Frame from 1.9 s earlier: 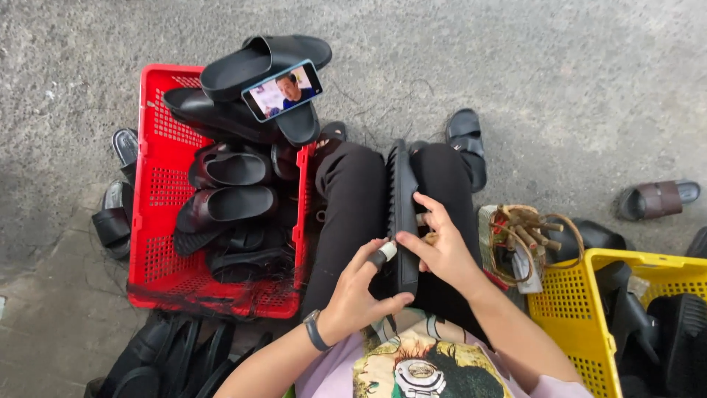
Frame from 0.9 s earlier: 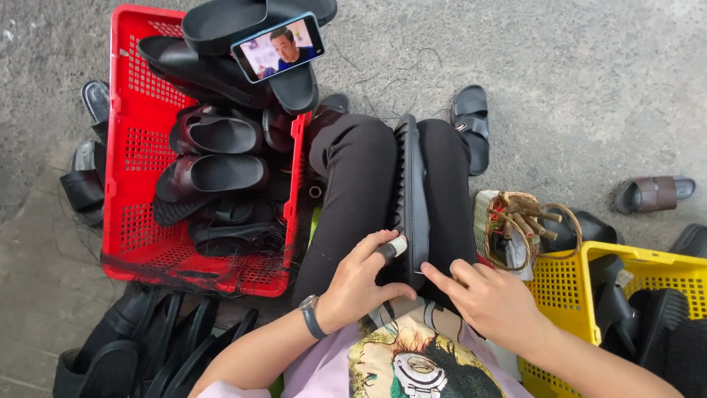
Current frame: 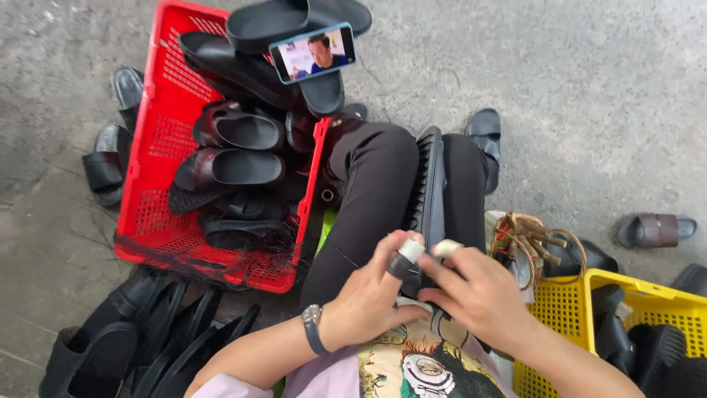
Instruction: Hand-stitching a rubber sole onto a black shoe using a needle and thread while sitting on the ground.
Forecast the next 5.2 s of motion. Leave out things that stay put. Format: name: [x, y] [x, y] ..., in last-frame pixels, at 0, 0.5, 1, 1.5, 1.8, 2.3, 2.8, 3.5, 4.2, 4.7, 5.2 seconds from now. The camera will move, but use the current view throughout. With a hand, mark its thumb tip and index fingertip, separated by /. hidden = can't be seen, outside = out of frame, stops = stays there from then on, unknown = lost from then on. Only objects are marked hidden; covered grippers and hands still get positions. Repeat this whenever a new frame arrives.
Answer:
black sandal with ridged rubber sole: [428, 210] [436, 204] [437, 202] [464, 209] [464, 209] [464, 209] [436, 196] [426, 218] [433, 218] [434, 220] [441, 223]
wooden-handled stitching awl: [442, 261] [462, 273] [436, 268] [443, 269] [446, 270] [453, 272] [448, 274] [443, 293] [432, 291] [452, 297] [467, 312]
black stitching thread: [351, 261] [426, 289] [395, 297] [457, 269] [439, 264] [357, 278] [355, 223] [355, 223] [457, 267] [347, 278] [443, 320]
left hand: [419, 313]/[417, 239] [412, 317]/[416, 306] [401, 278]/[393, 255] [343, 243]/[341, 240] [272, 218]/[280, 223] [326, 264]/[328, 226] [416, 288]/[408, 237] [413, 305]/[411, 273] [397, 297]/[414, 289] [417, 295]/[412, 286] [431, 325]/[429, 315]
right hand: [425, 293]/[423, 259] [452, 271]/[450, 265] [436, 283]/[437, 261] unknown

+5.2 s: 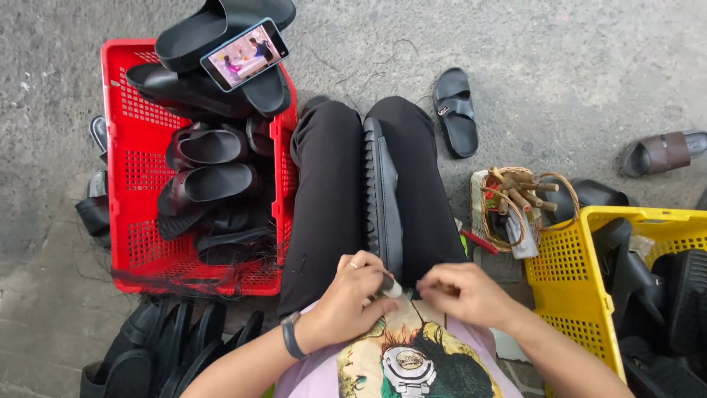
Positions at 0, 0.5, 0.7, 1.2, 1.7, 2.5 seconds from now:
wooden-handled stitching awl: [437, 289] [434, 297] [433, 300] [430, 309] [437, 298] [415, 268]
black stitching thread: [411, 301] [429, 288] [428, 279] [392, 308] [339, 210] [375, 303]
left hand: [396, 308]/[392, 298] [403, 300]/[381, 223] [385, 290]/[369, 230] [365, 283]/[363, 292] [307, 139]/[320, 149] [375, 289]/[368, 233]
right hand: [426, 297]/[423, 294] [497, 320]/[500, 294] [485, 291]/[492, 278] [421, 311]/[410, 298] [422, 301]/[407, 294] [422, 282]/[396, 260]

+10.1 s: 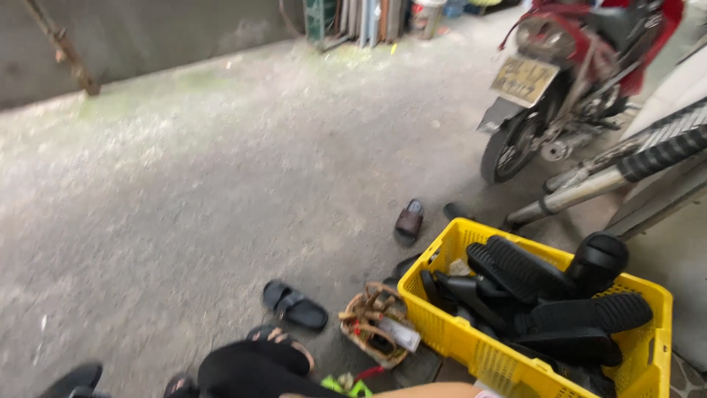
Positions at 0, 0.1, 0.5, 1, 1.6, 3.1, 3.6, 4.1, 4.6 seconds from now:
right hand: [305, 385]/[299, 380] outside outside outside outside [370, 308]/[365, 305] [372, 330]/[367, 350] outside outside

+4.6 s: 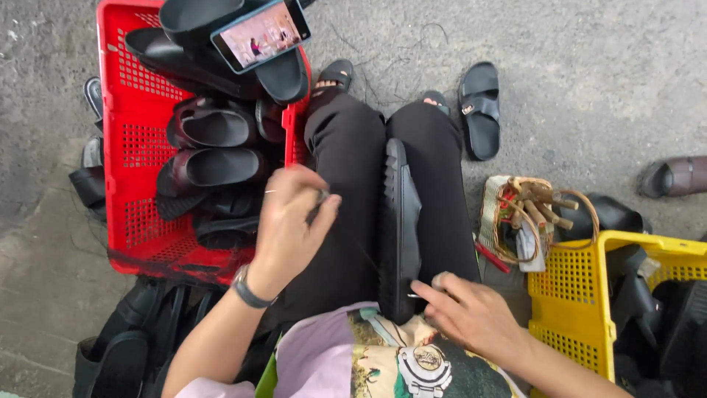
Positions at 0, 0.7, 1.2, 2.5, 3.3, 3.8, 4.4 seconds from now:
wooden-handled stitching awl: [433, 294] [435, 293] [416, 288] [456, 298] [432, 310] [438, 311] [436, 290]
black stitching thread: [362, 250] hidden hidden [328, 275] [406, 323] [396, 329] [366, 267]
left hand: [334, 202]/[323, 206] [395, 310]/[393, 246] [396, 316]/[374, 286] [399, 300]/[406, 296] [403, 322]/[391, 322] [387, 298]/[388, 311] [343, 228]/[339, 217]
right hand: [429, 309]/[420, 282] [448, 312]/[418, 280] [426, 309]/[418, 292] [470, 314]/[437, 298] [443, 316]/[433, 306] [435, 326]/[425, 286] [443, 307]/[416, 279]

